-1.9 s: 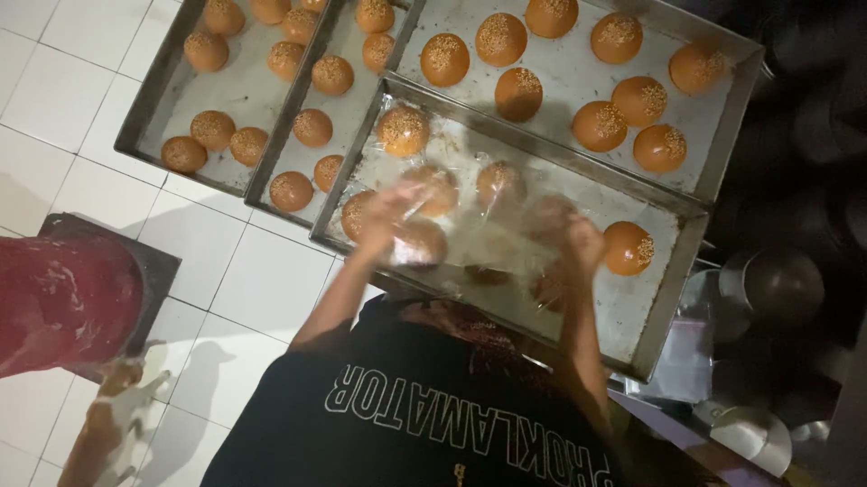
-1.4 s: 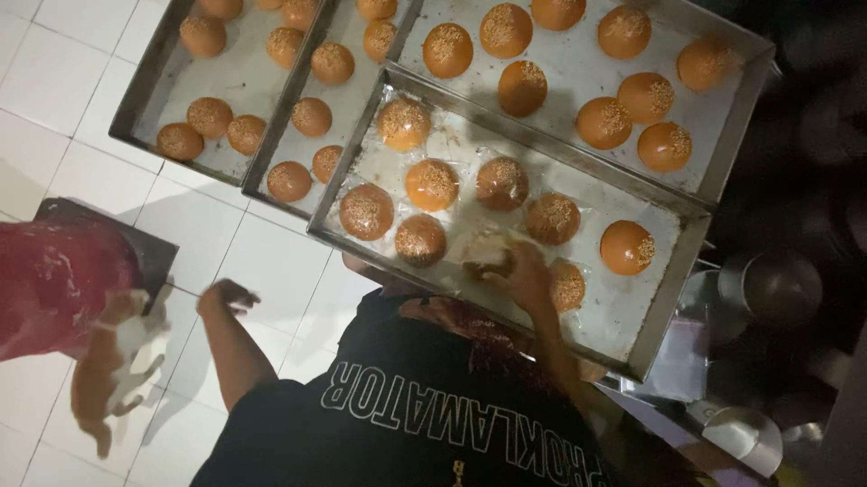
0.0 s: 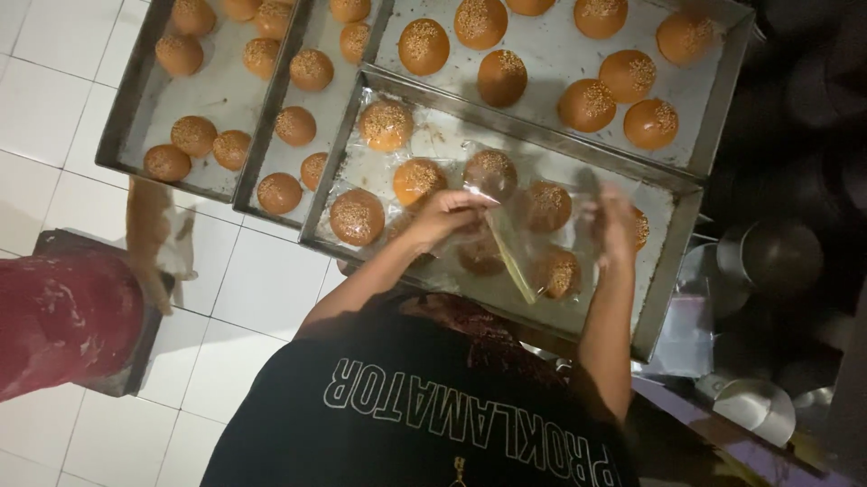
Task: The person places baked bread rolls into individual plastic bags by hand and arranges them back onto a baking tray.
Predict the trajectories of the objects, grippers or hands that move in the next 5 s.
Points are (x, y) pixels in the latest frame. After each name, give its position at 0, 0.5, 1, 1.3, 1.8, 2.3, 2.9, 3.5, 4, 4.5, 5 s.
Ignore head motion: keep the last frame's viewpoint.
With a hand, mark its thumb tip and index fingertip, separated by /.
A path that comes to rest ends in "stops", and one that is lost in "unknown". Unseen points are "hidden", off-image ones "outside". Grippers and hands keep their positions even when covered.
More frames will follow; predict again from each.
sesame bread roll: (633, 229) (617, 228) (609, 212) (611, 210) (570, 205) (514, 215) (498, 216) (492, 214) (493, 214) (499, 213) (496, 205)
clear plastic bag: (512, 243) (472, 205) (466, 180) (468, 182) (471, 172) (474, 180) (482, 202) (483, 201) (487, 204) stops
left hand: (481, 217)/(493, 205) (444, 181)/(448, 169) (428, 179)/(431, 168) (443, 181)/(453, 166) (455, 179)/(471, 159) (470, 190)/(481, 167) (463, 193)/(480, 169) (472, 202)/(487, 178) (476, 215)/(490, 185) (484, 220)/(490, 185) (460, 188)/(475, 161)
right hand: (607, 198)/(603, 192) (655, 240)/(625, 229) (633, 220)/(623, 215) (629, 213)/(620, 203) (610, 234)/(576, 191) (519, 248)/(522, 201) (483, 243)/(515, 201) (486, 238)/(501, 201) (514, 210)/(507, 195) (520, 206)/(513, 198) (490, 218)/(507, 179)

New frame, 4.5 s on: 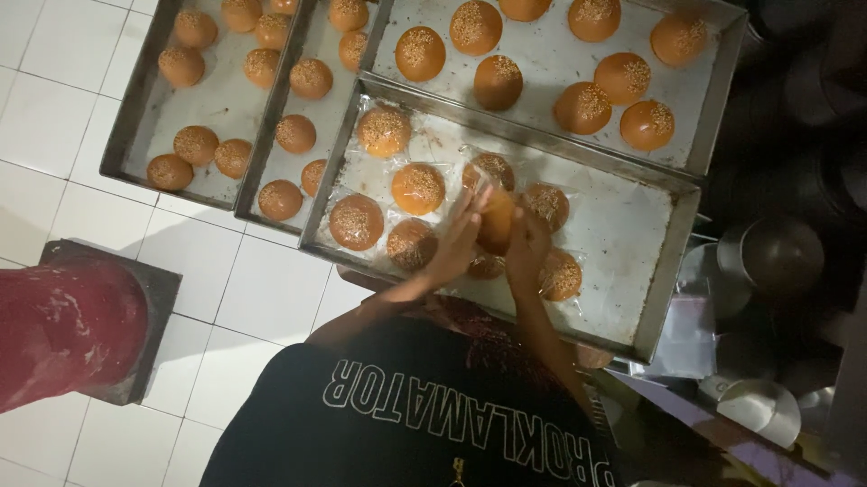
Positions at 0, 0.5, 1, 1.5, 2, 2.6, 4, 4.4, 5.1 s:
sesame bread roll: (494, 219) (491, 210) (483, 211) (482, 204) (474, 213) (479, 227) (509, 233) (492, 238) (495, 275)
clear plastic bag: (490, 208) (488, 204) (482, 205) (481, 200) (474, 207) (479, 224) (506, 233) (492, 233) (495, 267)
left hand: (482, 225)/(489, 191) (458, 194)/(473, 167) (465, 207)/(476, 184) (469, 206)/(483, 180) (457, 192)/(482, 170) (467, 208)/(480, 190) (470, 258)/(488, 221) (460, 236)/(483, 206) (480, 229)/(496, 232)
right hand: (519, 212)/(512, 203) (489, 224)/(505, 184) (479, 210)/(494, 189) (496, 201)/(495, 176) (501, 212)/(500, 213) (506, 229)/(513, 215) (524, 231)/(526, 220) (513, 248)/(513, 233) (494, 254)/(483, 239)

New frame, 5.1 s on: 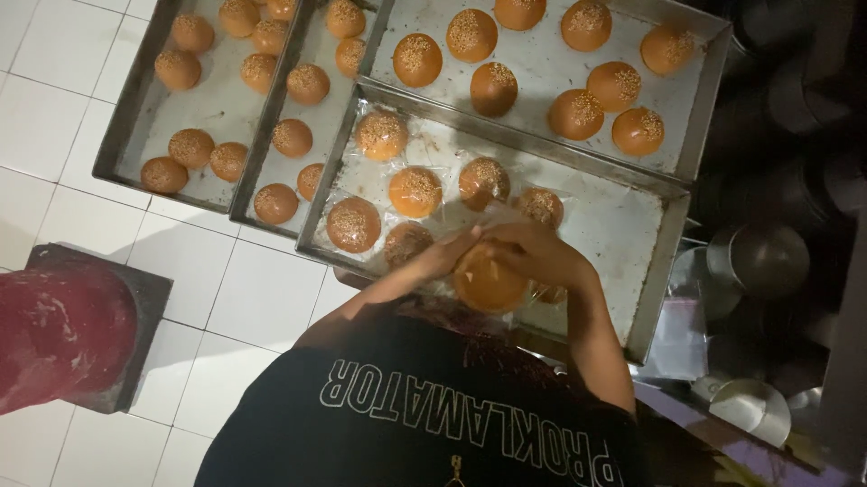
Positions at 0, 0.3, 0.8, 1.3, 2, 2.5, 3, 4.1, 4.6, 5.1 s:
sesame bread roll: (490, 276) (488, 279) (484, 276) (478, 238) (470, 239) (483, 246) (473, 260) (474, 262) (481, 275) (483, 290)
clear plastic bag: (490, 268) (488, 271) (484, 267) (478, 231) (470, 235) (483, 242) (476, 253) (478, 256) (484, 268) (485, 283)
left hand: (476, 231)/(491, 235) (471, 231)/(492, 233) (471, 226)/(490, 233) (464, 198)/(478, 187) (466, 218)/(478, 198) (481, 219)/(496, 203) (436, 197)/(457, 181) (430, 207)/(465, 193) (460, 226)/(479, 214) (454, 243)/(474, 230)
right hand: (490, 254)/(480, 240) (488, 259)/(480, 251) (480, 272)/(469, 258) (508, 220)/(509, 205) (484, 201)/(490, 195) (510, 200)/(518, 197) (694, 230)/(686, 241) (526, 247)/(529, 248) (539, 255)/(548, 240) (548, 276)/(537, 239)

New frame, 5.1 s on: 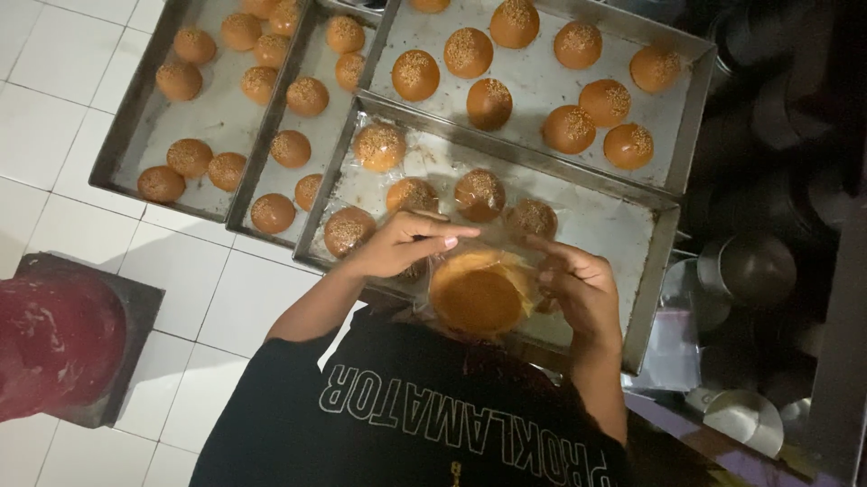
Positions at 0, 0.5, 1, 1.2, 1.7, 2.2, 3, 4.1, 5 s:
sesame bread roll: (481, 292) (482, 318) (490, 318) (489, 312) (486, 284) (547, 275) (614, 253) (608, 241) (608, 241)
clear plastic bag: (482, 285) (483, 313) (493, 309) (492, 305) (489, 281) (554, 275) (614, 253) (608, 241) (608, 241)
left hand: (453, 245)/(472, 233) (442, 259)/(464, 254) (444, 259)/(446, 269) (440, 252)/(442, 266) (457, 241)/(429, 232) (445, 203)/(443, 201) (500, 319)/(506, 311) (429, 324)/(447, 305) (418, 326)/(439, 312)
right hand: (544, 279)/(533, 242) (571, 304)/(548, 280) (582, 307)/(561, 301) (585, 296)/(572, 299) (551, 264)/(576, 268) (606, 276)/(629, 274) (612, 212)/(606, 224) (626, 317)/(619, 317) (591, 355)/(608, 361)

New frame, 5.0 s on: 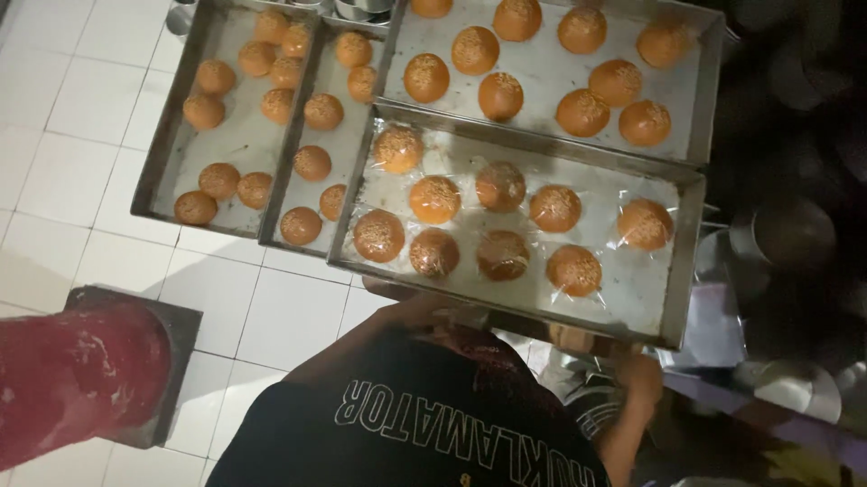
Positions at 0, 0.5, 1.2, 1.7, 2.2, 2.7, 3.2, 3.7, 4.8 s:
left hand: (449, 322)/(468, 307) (453, 308)/(462, 298) (447, 309)/(456, 299) (454, 311)/(459, 298) (451, 305)/(460, 294) (453, 302)/(462, 292) (453, 304)/(453, 300) (449, 300)/(447, 297) (431, 260)/(440, 248)
right hand: (626, 340)/(645, 346) (560, 278)/(548, 256) (540, 260)/(528, 239) (560, 278)/(546, 253) (550, 284)/(537, 255) (561, 300)/(547, 266) (569, 324)/(555, 284) (563, 337)/(553, 294) (454, 299)/(447, 226)

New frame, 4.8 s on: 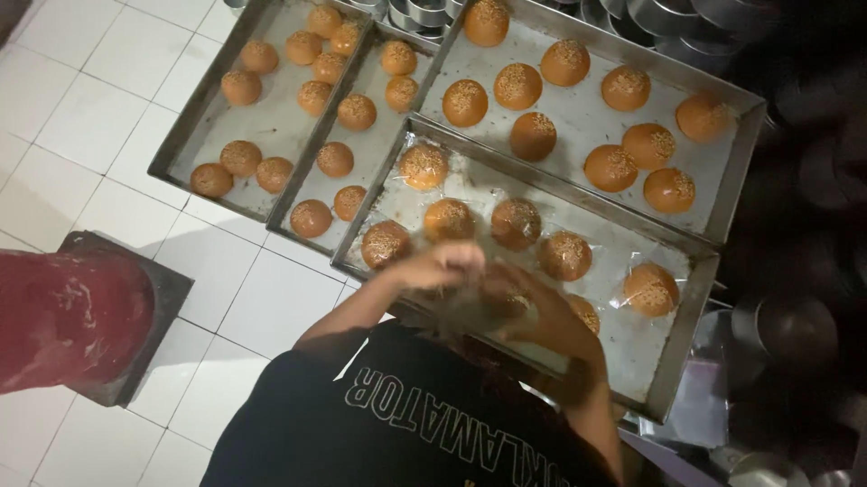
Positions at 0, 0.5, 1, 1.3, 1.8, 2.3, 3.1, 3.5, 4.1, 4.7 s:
clear plastic bag: (481, 298) (504, 241) (518, 242) (517, 242) (517, 255) (511, 243) (512, 257) (525, 239) (526, 219) (531, 213)
left hand: (471, 282)/(482, 273) (467, 203)/(474, 178) (473, 230)/(478, 220) (475, 239)/(468, 231) (497, 261)/(497, 225) (494, 242)/(508, 235) (494, 234)/(500, 226) (508, 222)/(517, 212) (509, 224)/(518, 215) (509, 226)/(517, 199)
right hand: (495, 326)/(503, 254) (533, 253)/(525, 259) (565, 253)/(563, 240) (568, 238)/(570, 239) (538, 248)/(540, 242) (507, 265)/(510, 242) (622, 214)/(616, 212) (682, 194)/(702, 203) (682, 175)/(676, 187) (673, 173)/(682, 169)

